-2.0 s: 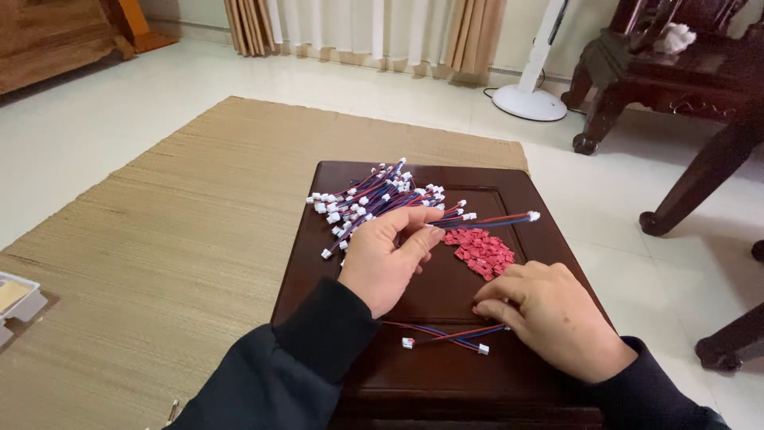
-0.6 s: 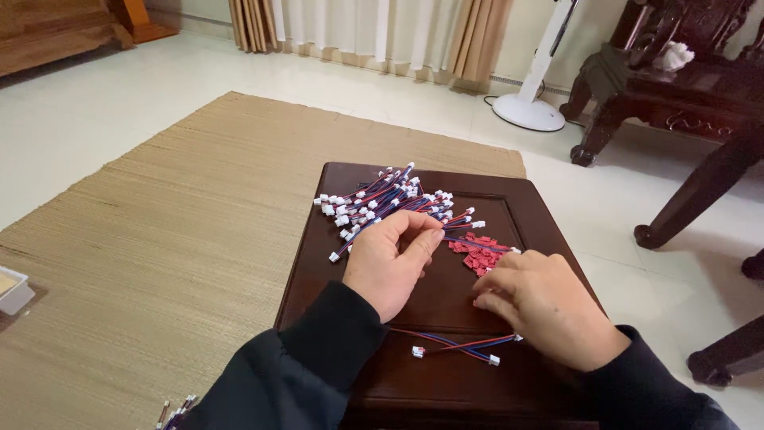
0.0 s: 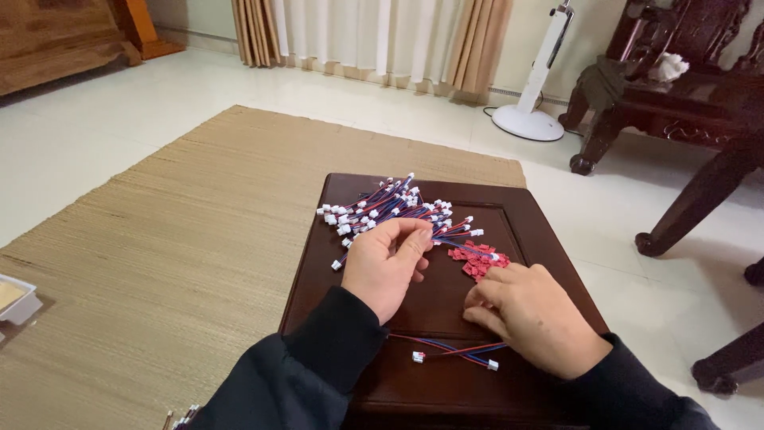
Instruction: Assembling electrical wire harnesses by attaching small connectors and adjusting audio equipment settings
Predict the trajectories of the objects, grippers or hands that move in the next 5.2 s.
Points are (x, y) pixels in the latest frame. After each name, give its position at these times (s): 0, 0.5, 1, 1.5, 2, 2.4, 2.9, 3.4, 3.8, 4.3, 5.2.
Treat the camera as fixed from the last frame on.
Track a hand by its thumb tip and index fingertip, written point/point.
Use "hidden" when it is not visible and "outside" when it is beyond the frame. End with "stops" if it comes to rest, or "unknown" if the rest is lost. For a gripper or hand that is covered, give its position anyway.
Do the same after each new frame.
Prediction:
red and blue wire harness with white plugs: (461, 246) (477, 228) (466, 239) (464, 239) (463, 238) (476, 241) (488, 251) (489, 264) (487, 266) (492, 278) (484, 336)
small red connector clip: hidden (467, 283) (454, 250) (455, 249) (452, 243) (456, 252) (449, 252) (451, 257) (447, 259) hidden hidden
left hand: (423, 236)/(430, 233) (424, 240)/(433, 230) (433, 240)/(440, 234) (437, 242)/(438, 233) (437, 242)/(440, 235) (436, 249)/(434, 229) (436, 250)/(435, 227) (439, 255)/(438, 228) (439, 257)/(437, 226) (451, 278)/(457, 234) (354, 262)/(350, 251)
right hand: (469, 314)/(476, 310) (474, 297)/(477, 297) (461, 247)/(459, 246) (469, 241)/(459, 238) (466, 249)/(457, 240) (464, 258)/(460, 242) (456, 261)/(452, 248) (459, 268)/(456, 261) (458, 270)/(451, 258) (466, 284)/(458, 284) (473, 296)/(467, 291)

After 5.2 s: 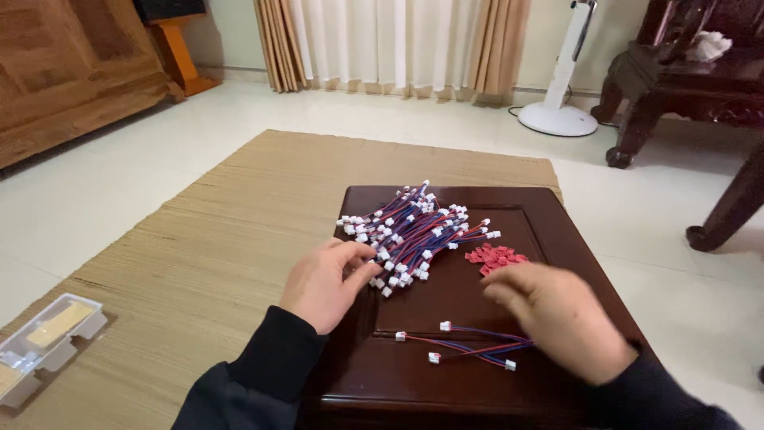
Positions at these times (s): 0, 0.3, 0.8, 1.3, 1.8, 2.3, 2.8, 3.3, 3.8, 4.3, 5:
red and blue wire harness with white plugs: hidden hidden (391, 236) (497, 244) (499, 263) (498, 266) (500, 274) (505, 282) (503, 285) (503, 333) (503, 333)
small red connector clip: hidden hidden hidden (500, 269) (461, 265) (462, 265) (461, 272) hidden hidden hidden hidden
left hand: (373, 270)/(369, 259) (365, 275)/(355, 267) (348, 252)/(345, 251) (440, 246)/(446, 241) (445, 261)/(444, 241) (451, 266)/(451, 240) (453, 269)/(447, 236) (455, 286)/(463, 241) (438, 271)/(441, 232) (394, 256)/(387, 249) (392, 264)/(390, 258)
right hand: (493, 300)/(488, 294) (507, 305)/(508, 302) (500, 298)/(509, 294) (511, 278)/(493, 261) (473, 280)/(468, 266) (468, 278)/(464, 260) (468, 283)/(465, 274) (473, 291)/(467, 293) (475, 292)/(471, 287) (506, 272)/(503, 271) (511, 295)/(518, 285)

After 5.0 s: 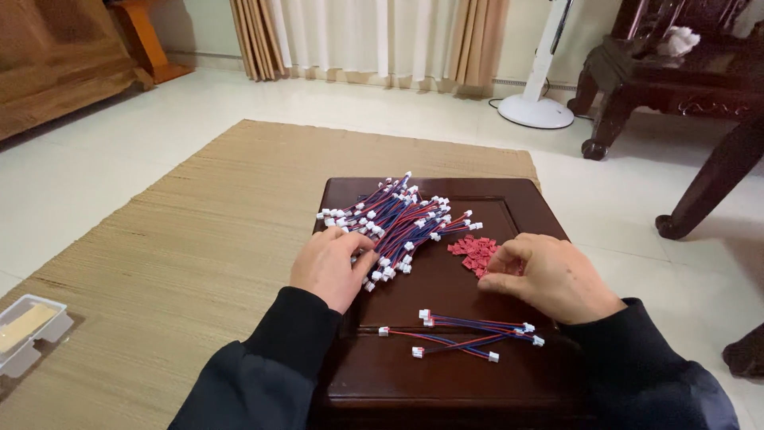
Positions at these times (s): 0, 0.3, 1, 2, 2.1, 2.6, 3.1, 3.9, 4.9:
red and blue wire harness with white plugs: hidden hidden (490, 224) (471, 235) (470, 235) (477, 242) (482, 244) (485, 251) (483, 253)
small red connector clip: hidden (478, 272) hidden (471, 246) (467, 248) (457, 248) (450, 246) (447, 250) hidden
left hand: (372, 256)/(370, 250) (367, 255)/(368, 254) (437, 223)/(444, 218) (436, 237)/(439, 230) (436, 238)/(440, 231) (439, 241)/(436, 225) (439, 242)/(433, 223) (441, 246)/(434, 224) (438, 251)/(441, 222)
right hand: (488, 284)/(495, 274) (488, 281)/(494, 275) (475, 277)/(488, 275) (478, 248)/(474, 230) (475, 249)/(470, 237) (462, 256)/(461, 235) (452, 252)/(450, 241) (450, 256)/(449, 243) (456, 262)/(447, 252)

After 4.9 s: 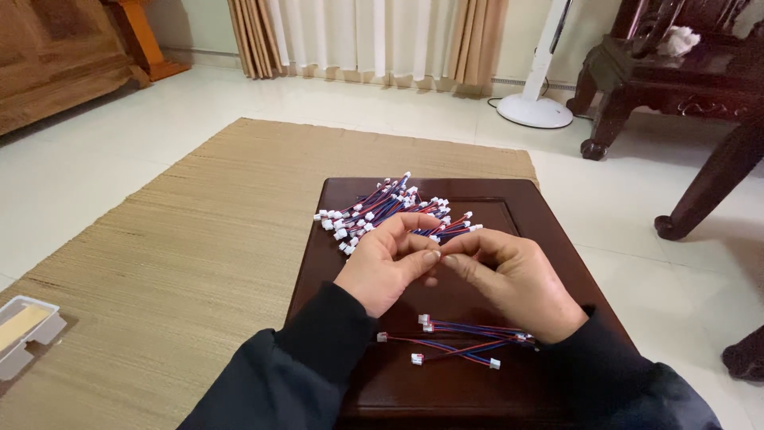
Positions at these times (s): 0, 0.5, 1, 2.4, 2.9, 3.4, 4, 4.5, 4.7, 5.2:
red and blue wire harness with white plugs: (480, 256) (478, 255) (472, 310) stops
red and blue wire harness with white plugs: hidden hidden hidden hidden hidden hidden (393, 250) (389, 229) (420, 213) (477, 256)
small red connector clip: hidden hidden hidden hidden hidden (461, 241) (463, 241) (466, 238) (463, 240) (447, 258)
left hand: (435, 254)/(437, 223) (431, 255)/(426, 209) (378, 263)/(370, 252) (350, 229)/(349, 223) (340, 215)/(348, 203) (336, 244)/(337, 233) (347, 272)/(345, 253) (338, 259)/(347, 245) (373, 246)/(385, 234) (438, 262)/(438, 248)
right hand: (452, 265)/(444, 255) (445, 260)/(445, 250) (474, 251)/(468, 246) (469, 254)/(470, 253) (480, 255)/(465, 240) (471, 250)/(465, 239) (470, 246)/(468, 239) (468, 244)/(467, 223) (460, 246)/(465, 227) (451, 263)/(448, 248)

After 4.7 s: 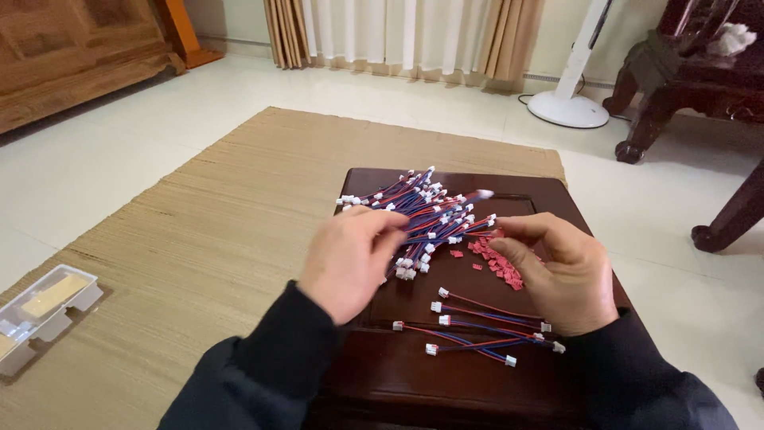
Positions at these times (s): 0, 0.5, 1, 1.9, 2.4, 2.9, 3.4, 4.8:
red and blue wire harness with white plugs: (444, 208) (501, 255) (501, 260) (499, 268) (506, 274) (501, 303) (505, 322) (505, 322)
small red connector clip: (488, 238) (471, 255) hidden hidden hidden hidden hidden hidden
left hand: (395, 239)/(408, 227) (460, 259)/(460, 245) (460, 258)/(456, 237) (460, 264)/(456, 235) (456, 274)/(461, 235) (374, 241)/(385, 227) (367, 271)/(367, 254) (367, 236)/(372, 228)
right hand: (484, 244)/(491, 224) (474, 260)/(472, 244) (469, 266)/(465, 251) (467, 271)/(460, 258) (471, 279)/(463, 267) (470, 275)/(467, 279) (483, 264)/(484, 261) (483, 245)/(476, 224)

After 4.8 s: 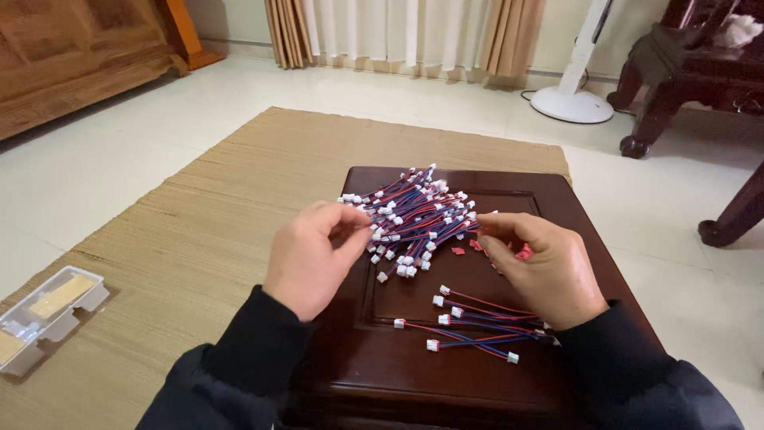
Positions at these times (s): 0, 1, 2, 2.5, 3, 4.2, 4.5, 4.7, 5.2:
red and blue wire harness with white plugs: (408, 207) (494, 256) (497, 258) (501, 261) (501, 262) (486, 314) (484, 315) stops
small red connector clip: (477, 238) (462, 251) hidden hidden hidden hidden hidden hidden hidden
left hand: (367, 237)/(371, 229) (455, 248)/(449, 229) (454, 254)/(447, 231) (454, 258)/(452, 231) (452, 259)/(448, 230) (438, 315)/(448, 313) (431, 328)/(435, 318) (381, 268)/(386, 254) (373, 240)/(377, 233)
right hand: (484, 245)/(476, 224) (467, 263)/(461, 249) (468, 264)/(461, 254) (470, 267)/(462, 258) (468, 268)/(461, 257) (462, 261)/(466, 254) (464, 256)/(473, 256) (468, 240)/(473, 243) (481, 239)/(469, 226)

